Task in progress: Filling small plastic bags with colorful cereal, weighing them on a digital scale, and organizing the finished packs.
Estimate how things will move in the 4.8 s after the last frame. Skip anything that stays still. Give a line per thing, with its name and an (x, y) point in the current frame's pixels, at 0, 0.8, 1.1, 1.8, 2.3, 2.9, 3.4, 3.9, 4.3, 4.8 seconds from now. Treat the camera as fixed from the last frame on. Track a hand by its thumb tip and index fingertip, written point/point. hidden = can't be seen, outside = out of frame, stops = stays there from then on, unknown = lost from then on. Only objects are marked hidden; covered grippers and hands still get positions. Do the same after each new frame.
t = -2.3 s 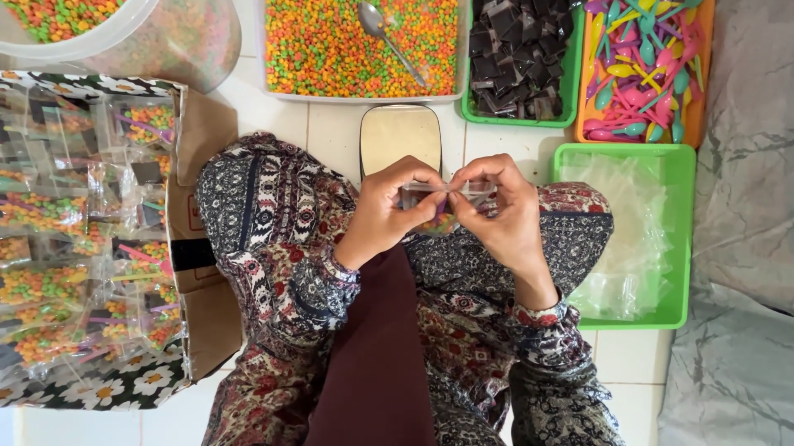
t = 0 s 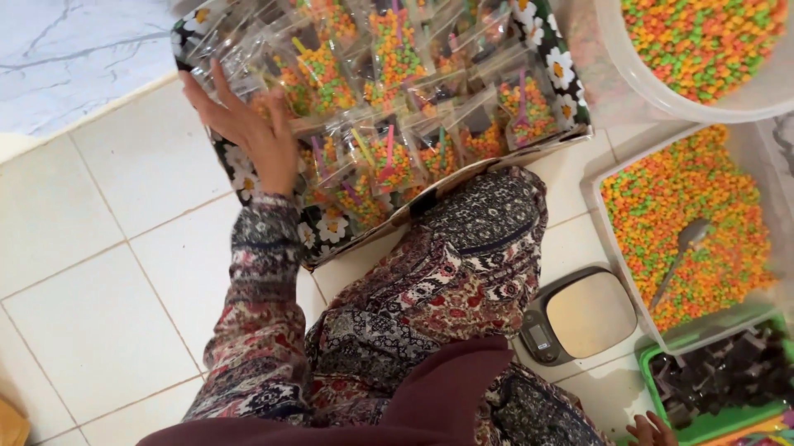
small clear plastic bag: hidden hidden hidden hidden outside outside (665, 419) (675, 416) (672, 437) outside
left hand: (271, 89)/(188, 82) (576, 209)/(597, 166) (620, 250)/(606, 188) (586, 231)/(587, 188) (587, 235)/(590, 200) outside/(743, 432) (684, 413)/(706, 374) (670, 408)/(711, 360) (669, 435)/outside (658, 440)/outside
right hand: (641, 412)/(647, 409) outside outside outside outside outside outside/(671, 441) outside (672, 445)/(678, 442) outside

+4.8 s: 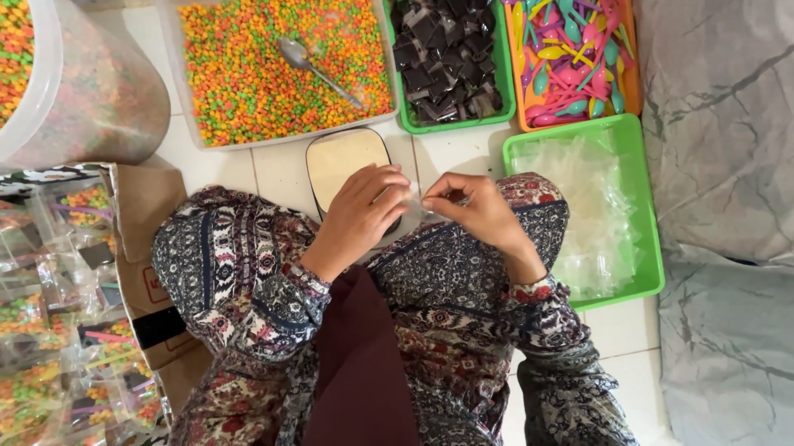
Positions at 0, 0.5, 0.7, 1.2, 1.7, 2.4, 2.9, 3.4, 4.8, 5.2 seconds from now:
small clear plastic bag: (411, 204) (415, 216) (418, 210) (399, 200) (396, 211) (404, 237) (440, 195) (465, 148) (498, 125) (420, 186)
pink plastic spoon: hidden hidden hidden hidden hidden hidden hidden hidden (575, 84) (502, 134)
left hand: (411, 207)/(412, 194) (411, 202)/(408, 210) (408, 213)/(413, 212) (404, 208)/(398, 217) (407, 219)/(412, 226) (418, 277)/(438, 221) (452, 223)/(451, 191) (491, 165)/(480, 135) (515, 149)/(514, 106) (438, 212)/(437, 164)
right hand: (419, 209)/(417, 203) (424, 218)/(425, 218) (428, 205)/(427, 203) (418, 200)/(412, 209) (427, 204)/(411, 212) (420, 223)/(412, 237) (450, 183)/(440, 181) (562, 83)/(567, 73) (568, 90)/(596, 65) (503, 133)/(541, 91)

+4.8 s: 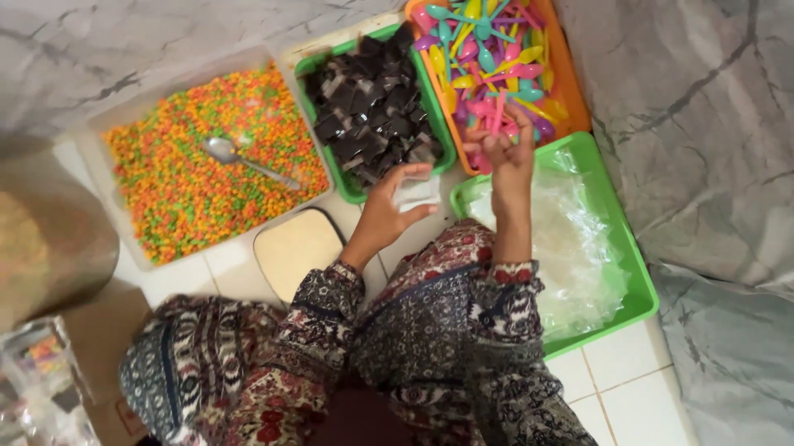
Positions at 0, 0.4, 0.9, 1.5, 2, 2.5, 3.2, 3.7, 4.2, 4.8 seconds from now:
small clear plastic bag: (417, 192) (348, 276) (314, 346) (268, 352) (287, 352) (281, 345) (114, 291) (95, 262) (98, 258) (149, 217)
pink plastic spoon: (495, 126) (414, 212) (326, 306) (281, 348) hidden hidden (116, 290) (96, 264) (97, 259) hidden
metal spoon: (248, 162) (248, 162) (248, 162) (248, 162) (248, 162) (248, 162) (243, 158) (212, 148) (222, 190) (200, 137)
left hand: (441, 214)/(430, 169) (372, 298)/(360, 250) (342, 373)/(319, 316) (300, 376)/(280, 310) (312, 371)/(307, 326) (305, 355)/(302, 318) (154, 281)/(107, 257) (127, 248)/(80, 232) (134, 246)/(76, 230) (175, 214)/(107, 191)
right hand: (488, 134)/(511, 103) (412, 213)/(444, 160) (325, 301)/(334, 248) (299, 339)/(291, 340) (287, 351)/(296, 354) (289, 344)/(274, 336) (276, 186)/(271, 171) (233, 140)/(229, 131) (221, 163)/(215, 161) (183, 91)/(189, 75)

